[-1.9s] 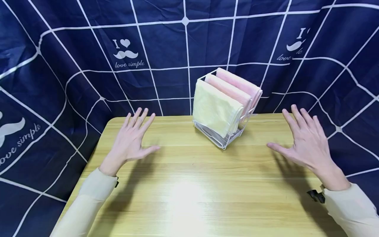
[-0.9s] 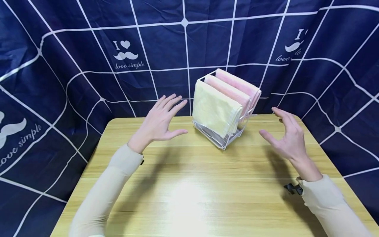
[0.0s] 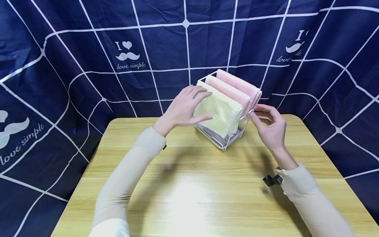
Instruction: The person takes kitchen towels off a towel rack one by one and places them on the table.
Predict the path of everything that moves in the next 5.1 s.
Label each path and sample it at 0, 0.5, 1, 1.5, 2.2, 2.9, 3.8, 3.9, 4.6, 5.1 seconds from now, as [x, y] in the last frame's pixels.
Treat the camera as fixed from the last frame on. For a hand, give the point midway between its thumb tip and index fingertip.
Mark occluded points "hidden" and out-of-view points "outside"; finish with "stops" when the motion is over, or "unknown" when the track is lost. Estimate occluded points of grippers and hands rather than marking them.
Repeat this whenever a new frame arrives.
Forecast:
pale yellow towel: [217, 111] [217, 111] [217, 111] [217, 111] [218, 112] [217, 111] [218, 107] [217, 106] [210, 101] [204, 99]
left hand: [217, 105] [225, 100] [229, 99] [229, 98] [229, 98] [228, 99] [226, 93] [225, 92] [213, 82] [202, 78]
right hand: [261, 110] [257, 106] stops

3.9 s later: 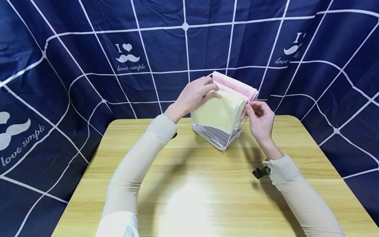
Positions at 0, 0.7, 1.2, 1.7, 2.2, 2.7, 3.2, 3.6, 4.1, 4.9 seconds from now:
pale yellow towel: [217, 108] [209, 103] [203, 101] [189, 105] [175, 113] [168, 126] [162, 135] [157, 142] [155, 150] [158, 150]
left hand: [224, 94] [212, 84] [202, 81] [187, 85] [173, 96] [168, 111] [163, 121] [158, 129] [156, 138] [165, 136]

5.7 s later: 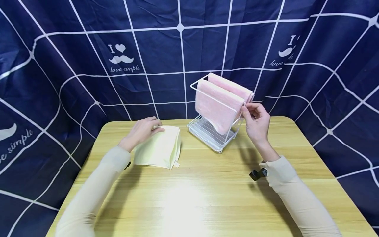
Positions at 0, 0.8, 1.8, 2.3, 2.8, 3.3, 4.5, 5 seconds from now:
left hand: [167, 130] [171, 126] [173, 126] [174, 122] [181, 111] [190, 98] [232, 91] [232, 92]

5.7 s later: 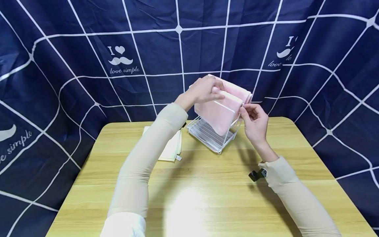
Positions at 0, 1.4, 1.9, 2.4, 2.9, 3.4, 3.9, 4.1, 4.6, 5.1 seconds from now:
light pink towel: [218, 109] [219, 108] [219, 106] [217, 102] [216, 98] [214, 94] [212, 91] [209, 89] [203, 84] [195, 80]
left hand: [230, 95] [229, 93] [227, 88] [224, 84] [219, 78] [214, 74] [207, 72] [203, 72] [195, 68] [187, 63]

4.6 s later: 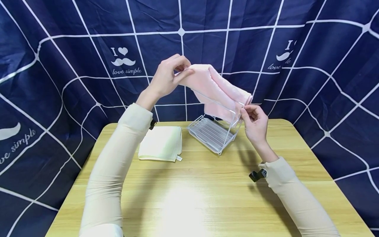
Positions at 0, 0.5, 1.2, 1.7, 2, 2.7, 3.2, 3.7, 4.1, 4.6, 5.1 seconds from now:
light pink towel: [205, 85] [198, 80] [186, 83] [157, 102] [144, 107] [123, 128] [111, 142] [101, 155] [102, 161] [107, 158] [111, 154]
left hand: [197, 69] [189, 64] [176, 66] [152, 78] [137, 89] [116, 113] [106, 126] [95, 142] [98, 148] [108, 141] [116, 136]

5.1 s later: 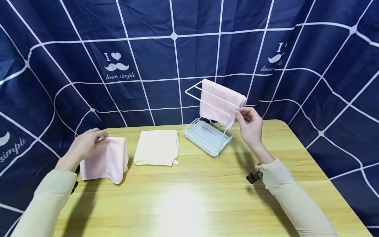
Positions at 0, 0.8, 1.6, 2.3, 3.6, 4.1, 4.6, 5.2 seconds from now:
light pink towel: [105, 159] [113, 154] [118, 151] [120, 151] [113, 149] stops
left hand: [111, 141] [120, 136] [126, 136] [127, 135] [165, 116] [191, 106] [213, 99] [229, 90]

